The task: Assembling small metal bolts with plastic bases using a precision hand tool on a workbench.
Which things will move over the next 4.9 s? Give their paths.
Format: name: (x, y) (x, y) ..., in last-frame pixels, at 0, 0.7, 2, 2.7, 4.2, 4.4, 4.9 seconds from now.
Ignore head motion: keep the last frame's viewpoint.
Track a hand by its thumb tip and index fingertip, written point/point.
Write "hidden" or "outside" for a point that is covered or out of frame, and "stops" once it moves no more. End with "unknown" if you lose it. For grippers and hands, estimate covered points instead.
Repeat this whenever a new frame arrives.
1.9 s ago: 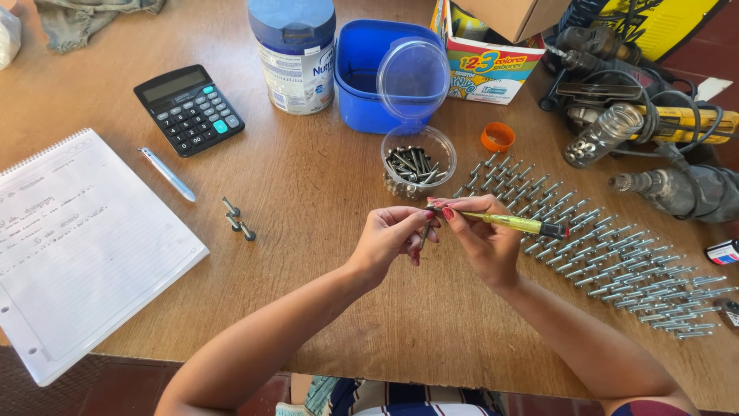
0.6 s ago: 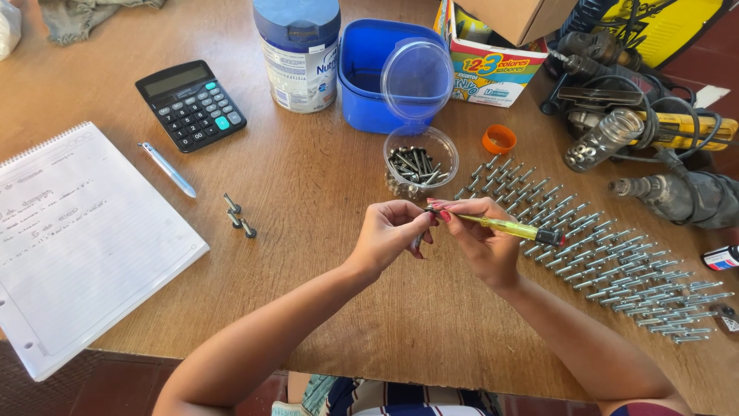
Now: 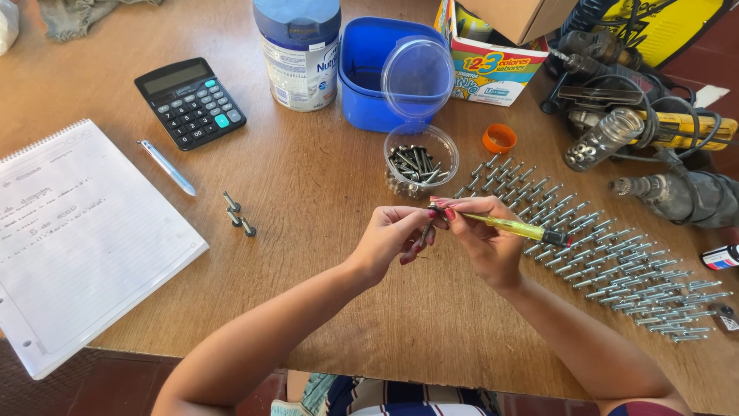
left hand: (430, 216)/(438, 228) (433, 209)/(442, 220) (435, 212)/(444, 212) (435, 213)/(446, 213) (434, 214)/(440, 214) (432, 214)/(438, 215) (438, 215)/(449, 218)

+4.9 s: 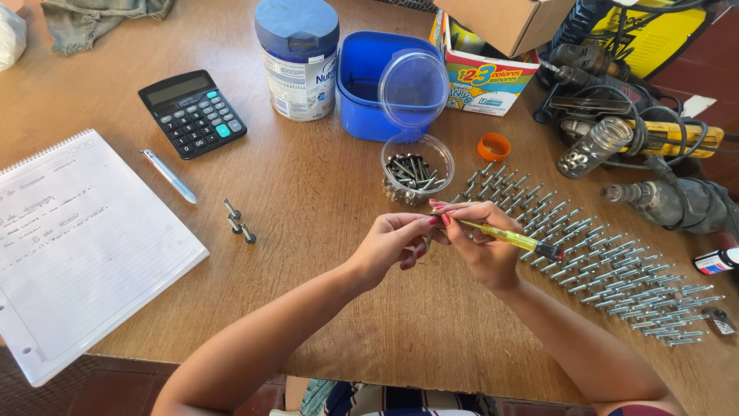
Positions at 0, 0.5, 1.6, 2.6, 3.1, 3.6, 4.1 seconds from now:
yellow-handled screwdriver: (508, 237) (507, 238) (484, 229) (491, 195) (497, 195) (499, 206) (495, 212)
metal bolt with black washer: (432, 233) (424, 233) (426, 216) (423, 221) (425, 227) (428, 227) (431, 229)
right hand: (443, 221)/(450, 217) (438, 224)/(445, 219) (433, 217)/(434, 198) (449, 210)/(443, 204) (450, 205)/(445, 205) (450, 210)/(449, 208) (446, 212)/(444, 210)

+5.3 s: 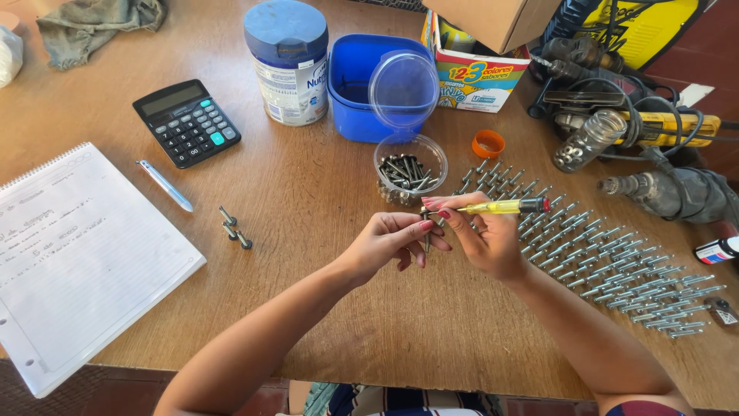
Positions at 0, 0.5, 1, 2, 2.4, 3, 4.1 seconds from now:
yellow-handled screwdriver: (494, 207) (486, 215) (494, 207) (496, 210) (487, 222) (499, 211) (481, 236)
left hand: (430, 224)/(442, 233) (434, 230)/(431, 234) (430, 223)/(441, 231) (434, 225)/(445, 230) (435, 232)/(431, 233) (433, 220)/(447, 228) (429, 226)/(435, 219)
right hand: (443, 211)/(441, 211) (433, 216)/(431, 214) (445, 211)/(442, 211) (446, 210)/(444, 211) (436, 218)/(435, 217) (444, 211)/(443, 212) (432, 227)/(434, 199)

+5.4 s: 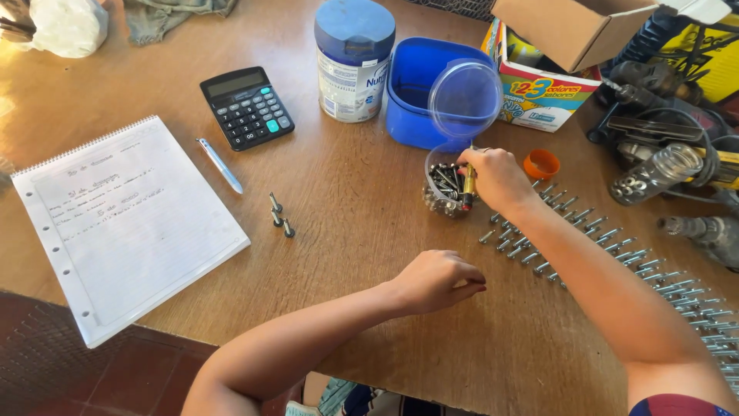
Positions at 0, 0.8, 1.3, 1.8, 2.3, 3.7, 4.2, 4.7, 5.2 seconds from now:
yellow-handled screwdriver: (469, 181) (456, 164) (317, 228) (346, 231) (500, 263) (665, 255) (653, 260) (648, 265) (648, 273)
metal bolt with black washer: (288, 229) (288, 229) (288, 229) (313, 233) (445, 216) (505, 231) stops
left hand: (479, 286)/(480, 285) (476, 281)/(479, 278) (473, 319)/(462, 315) (466, 317)/(460, 310) (450, 236)/(454, 226) (522, 219)/(535, 234) stops
right hand: (463, 170)/(462, 166) (446, 152)/(456, 146) (284, 234)/(280, 210) (306, 239)/(310, 234) (453, 232)/(463, 231) (570, 225)/(573, 218) (560, 234)/(568, 228) (570, 235)/(563, 224) (554, 236)/(556, 227)

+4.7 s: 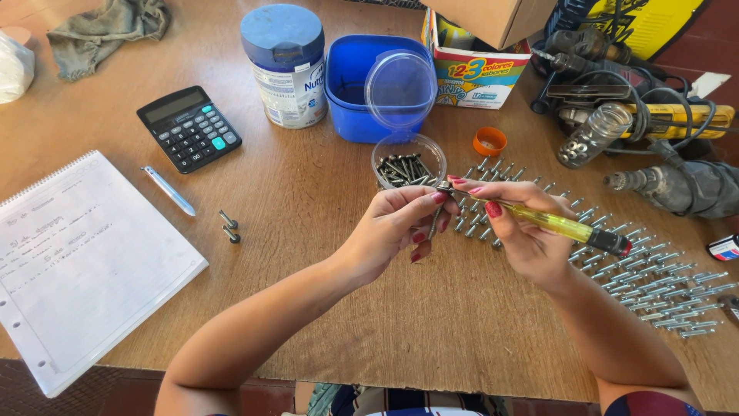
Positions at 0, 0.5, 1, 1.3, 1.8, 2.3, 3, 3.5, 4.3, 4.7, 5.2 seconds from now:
yellow-handled screwdriver: (552, 222) (553, 229) (546, 230) (547, 233) (541, 230) (543, 232) (541, 229) (533, 244) (546, 239) (550, 243) (547, 234)
right hand: (484, 205)/(477, 196) (471, 208)/(472, 199) (467, 208)/(465, 200) (467, 209)/(464, 202) (461, 211)/(460, 203) (463, 211)/(463, 204) (461, 210)/(462, 204) (454, 215)/(453, 210) (465, 213)/(465, 208) stops

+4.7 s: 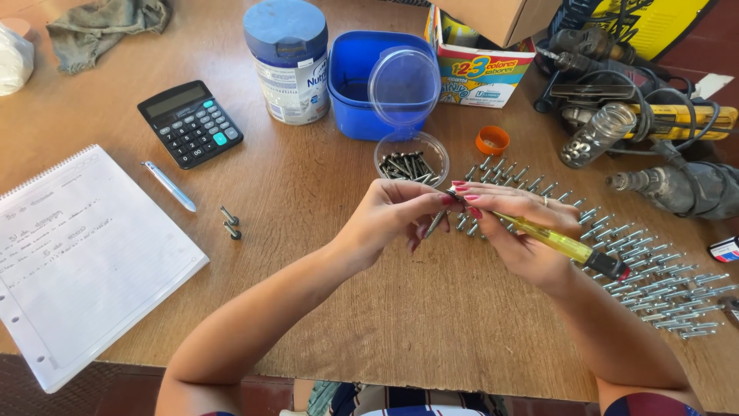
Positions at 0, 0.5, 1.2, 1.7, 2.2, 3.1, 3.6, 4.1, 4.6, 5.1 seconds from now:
yellow-handled screwdriver: (554, 239) (551, 230) (542, 236) (558, 237) (540, 245) (549, 236) (541, 244) (555, 239) (539, 246) (559, 236)
metal bolt with black washer: (440, 215) (440, 212) (443, 215) (441, 214) (445, 200) (445, 214) (447, 199) (450, 214) (447, 199) (453, 213)
left hand: (448, 201)/(456, 203) (447, 199)/(454, 198) (448, 200)/(458, 211) (447, 202)/(460, 205) (452, 205)/(459, 195) (453, 197)/(466, 195) (449, 205)/(455, 192) (457, 199)/(467, 191) (451, 203)/(457, 196) (455, 199)/(472, 204)

